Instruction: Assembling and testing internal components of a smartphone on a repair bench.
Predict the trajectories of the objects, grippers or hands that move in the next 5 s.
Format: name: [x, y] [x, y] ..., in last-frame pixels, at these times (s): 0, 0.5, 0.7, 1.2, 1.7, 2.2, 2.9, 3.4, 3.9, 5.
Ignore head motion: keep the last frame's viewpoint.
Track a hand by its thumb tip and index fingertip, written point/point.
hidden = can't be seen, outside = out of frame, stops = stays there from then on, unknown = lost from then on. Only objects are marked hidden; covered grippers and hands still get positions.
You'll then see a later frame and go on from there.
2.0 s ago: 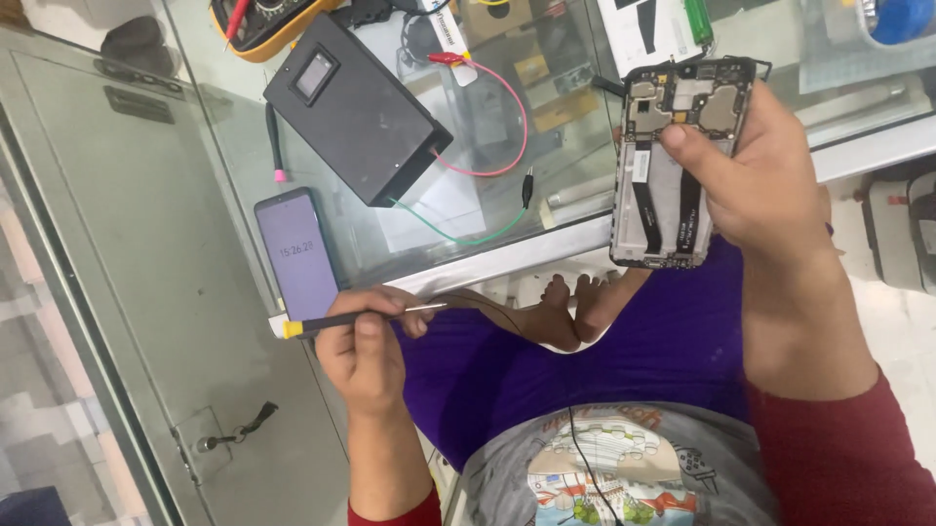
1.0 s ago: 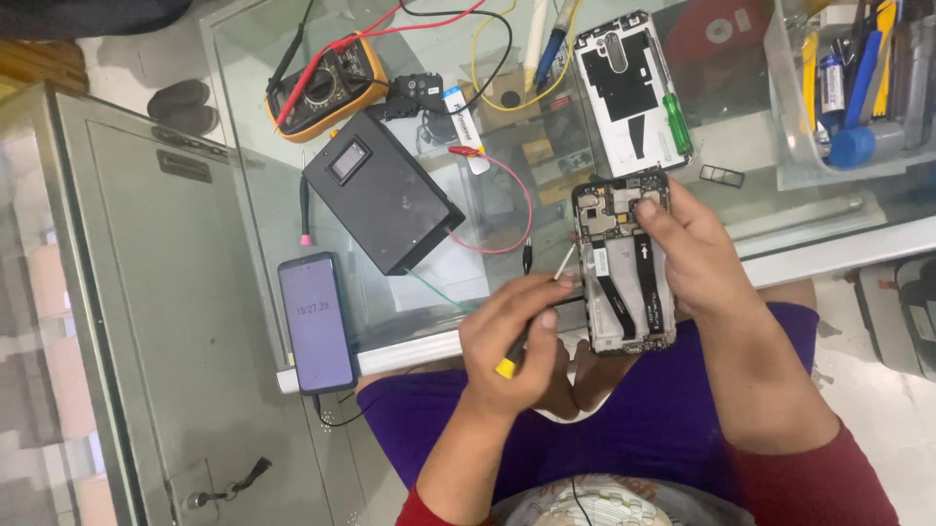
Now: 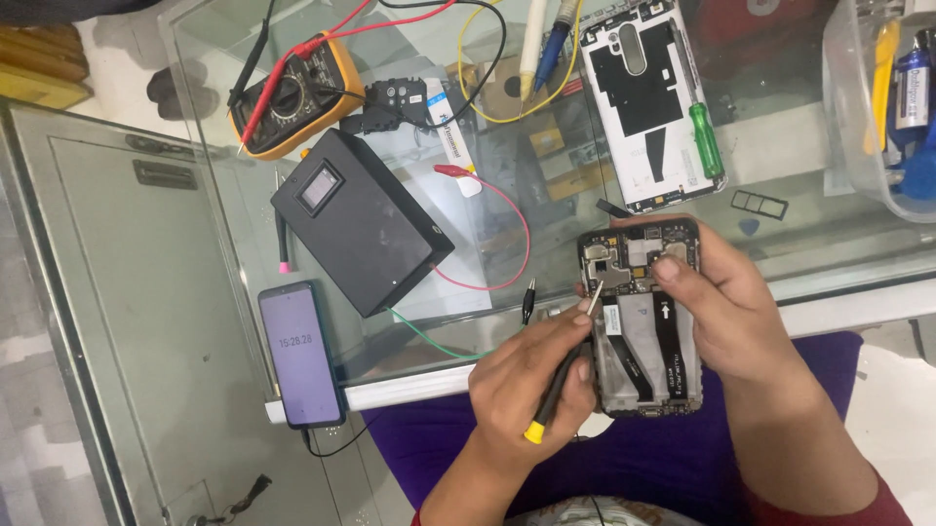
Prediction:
opened smartphone with exposed circuit board: [642, 317] [643, 325] [643, 324] [641, 320] [648, 316] [642, 316] [638, 336] [643, 332] [642, 330] [651, 336]
black screwdriver with yellow cap: [565, 365] [561, 383] [562, 375] [562, 363] [487, 390] [484, 429] [573, 383] [490, 413] [476, 434] [479, 348]
left hand: [581, 360]/[583, 321] [576, 382]/[581, 338] [577, 372]/[577, 331] [577, 358]/[578, 321] [497, 392]/[498, 356] [498, 436]/[506, 395] [574, 376]/[590, 300] [527, 395]/[570, 390] [514, 417]/[534, 422] [516, 335]/[544, 351]
right hand: [657, 262]/[626, 229] [663, 283]/[628, 249] [659, 277]/[626, 243] [653, 272]/[623, 237] [664, 252]/[634, 222] [661, 252]/[637, 211] [648, 287]/[613, 251] [663, 272]/[626, 238] [658, 268]/[622, 229] [663, 268]/[631, 205]

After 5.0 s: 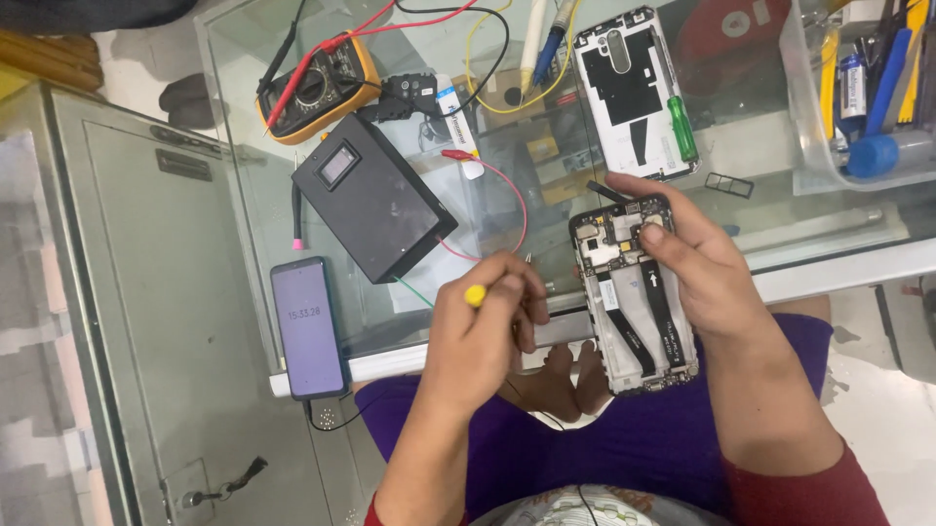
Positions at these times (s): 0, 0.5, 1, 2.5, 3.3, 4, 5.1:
opened smartphone with exposed circuit board: [635, 295] [641, 305] [635, 304] [632, 294] [632, 388] [619, 445] [636, 420]
black screwdriver with yellow cap: [481, 300] [511, 362] [545, 345] [488, 310] [530, 391] [506, 471] [509, 436]
left hand: [515, 287]/[539, 303] [476, 360]/[537, 347] [554, 342]/[563, 312] [480, 307]/[505, 295] [584, 401]/[571, 349] [565, 482]/[552, 435] [557, 443]/[554, 414]
right hand: [644, 230]/[617, 181] [642, 228]/[619, 175] [633, 242]/[616, 179] [627, 239]/[623, 172] [643, 337]/[648, 300] [638, 397]/[637, 346] [630, 415]/[643, 375]

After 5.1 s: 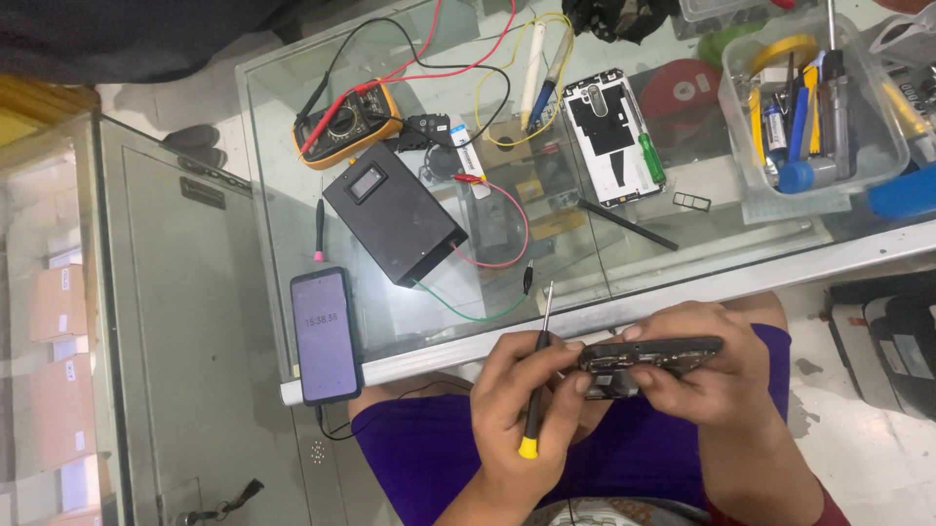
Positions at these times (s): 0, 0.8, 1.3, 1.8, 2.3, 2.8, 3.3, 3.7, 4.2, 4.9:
opened smartphone with exposed circuit board: [641, 362] [624, 389] [622, 393] [493, 386] [612, 382] [504, 418] [485, 317] [563, 289] [560, 271] [560, 275]
black screwdriver with yellow cap: [538, 373] [535, 346] [527, 349] [436, 393] [562, 383] [447, 432] [430, 354] [530, 298] [530, 307] [501, 321]
green test lead with black alligator clip: [481, 319] [481, 319] [481, 319] [481, 319] [481, 319] [471, 321] [405, 305] [441, 320] stops
left hand: [579, 376]/[576, 349] [568, 348]/[566, 311] [567, 347]/[557, 306] [480, 390]/[458, 352] [579, 388]/[572, 347] [470, 430]/[462, 399] [456, 347]/[432, 307] [544, 298]/[534, 266] [538, 310]/[534, 277] [513, 321]/[516, 295]
right hand: [633, 371]/[641, 337] [633, 368]/[634, 265] [633, 334]/[631, 244] [523, 352]/[505, 308] [664, 301]/[652, 286] [510, 299]/[495, 248] [498, 289]/[483, 272] [594, 340]/[603, 265] [585, 358]/[588, 255] [472, 172]/[483, 152]

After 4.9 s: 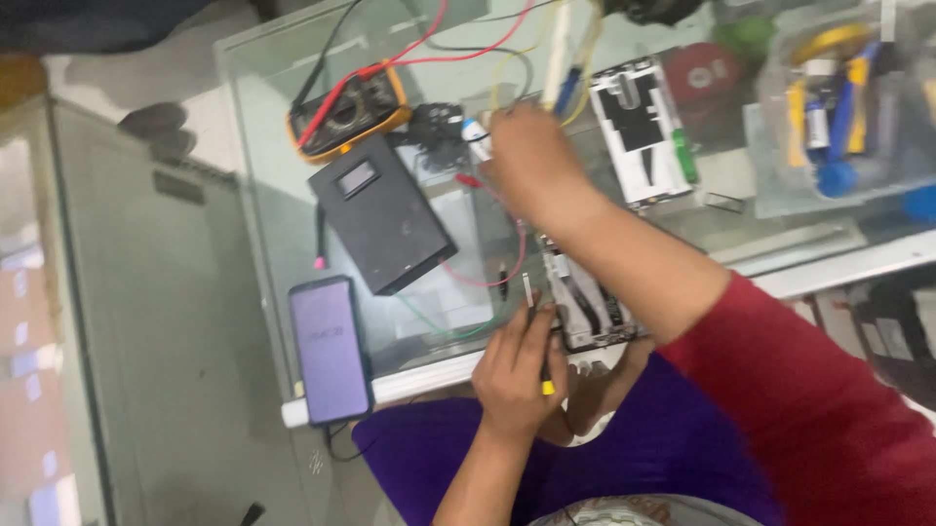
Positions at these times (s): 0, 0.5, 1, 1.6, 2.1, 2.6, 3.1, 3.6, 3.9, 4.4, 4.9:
black screwdriver with yellow cap: [537, 336] [536, 343] [564, 298] [567, 286] stops
flat metal pry tool with white, blue and yellow label: [478, 140] [562, 138] [664, 168] [642, 197] [638, 203] [634, 211] [633, 205] [623, 210] [633, 204] stops
left hand: [549, 336]/[553, 308] [545, 344]/[545, 311] [573, 293]/[575, 273] [577, 275]/[577, 262] [573, 276]/[574, 265] [570, 277]/[572, 263] stops
right hand: [488, 165]/[500, 143] [576, 153]/[577, 147] [649, 174]/[661, 155] [614, 203]/[620, 193] [612, 203]/[621, 206] [607, 210]/[616, 208] [604, 211]/[610, 210] [602, 216]/[596, 211] [600, 210]/[607, 211] [599, 204]/[597, 202] [601, 205]/[602, 208]

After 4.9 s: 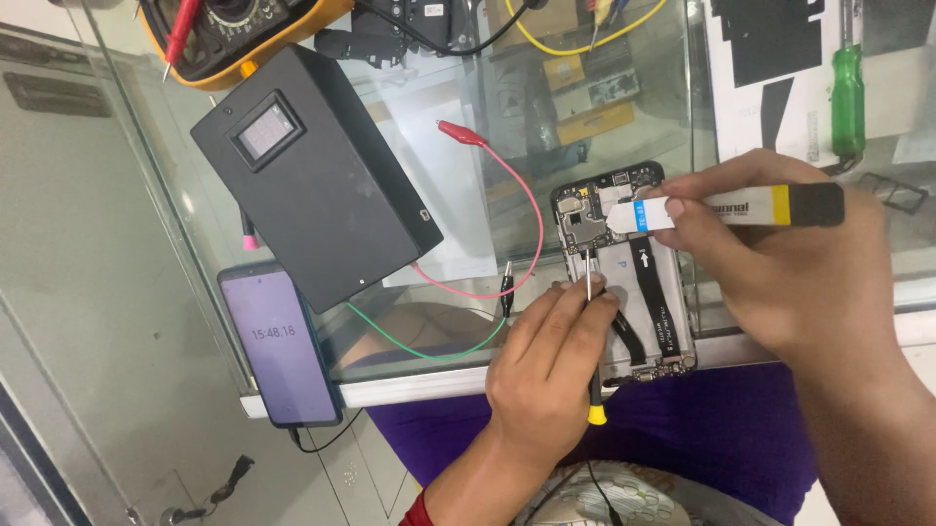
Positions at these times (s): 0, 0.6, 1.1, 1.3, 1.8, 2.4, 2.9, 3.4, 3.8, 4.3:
black screwdriver with yellow cap: [592, 342] [595, 343] [593, 346] [594, 344] [595, 340] [594, 343] [595, 338] [595, 337] [554, 360] [544, 286]
flat metal pry tool with white, blue and yellow label: [724, 210] [724, 200] [727, 220] [730, 215] [723, 191] [709, 176] [740, 235] [720, 238] [838, 280] [754, 282]
left hand: [602, 318]/[613, 296] [598, 318]/[615, 297] [593, 323]/[613, 301] [594, 322]/[614, 297] [596, 312]/[616, 292] [600, 316]/[614, 296] [602, 312]/[614, 291] [596, 311]/[616, 291] [576, 340]/[581, 308] [573, 268]/[566, 255]
right hand: [671, 200]/[672, 203] [684, 189]/[666, 199] [669, 202]/[661, 201] [674, 202]/[664, 198] [669, 189]/[660, 186] [664, 167]/[649, 183] [680, 208]/[674, 204] [674, 203]/[661, 201] [768, 260]/[753, 201] [692, 267]/[694, 228]

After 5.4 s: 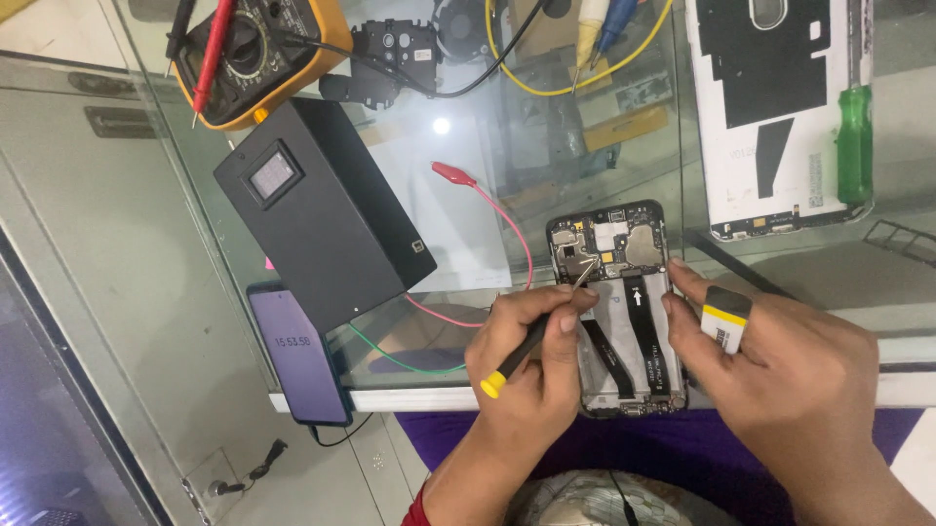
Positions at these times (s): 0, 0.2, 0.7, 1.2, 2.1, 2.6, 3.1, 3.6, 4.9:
black screwdriver with yellow cap: [538, 332] [560, 356] [563, 381] outside [356, 498] outside outside outside outside
flat metal pry tool with white, blue and yellow label: [722, 324] [719, 318] [712, 299] [761, 292] [900, 108] [916, 129] stops
green test lead with black alligator clip: [436, 371] [436, 371] [436, 371] [436, 371] [436, 371] [436, 371] [436, 371] [465, 333] [350, 414]
left hand: [562, 312]/[563, 300] [584, 327]/[589, 313] [581, 330]/[585, 309] [512, 441]/[514, 383] [378, 450]/[382, 443] [418, 429]/[420, 427] [427, 446]/[423, 443] [495, 347]/[475, 357] [377, 457]/[389, 433]
right hand: [684, 294]/[687, 288] [685, 293]/[681, 275] [680, 286]/[678, 260] [751, 285]/[771, 285] [891, 201]/[930, 130] [667, 369]/[668, 337] [747, 357]/[735, 338] [752, 367]/[726, 356] [564, 419]/[657, 327]

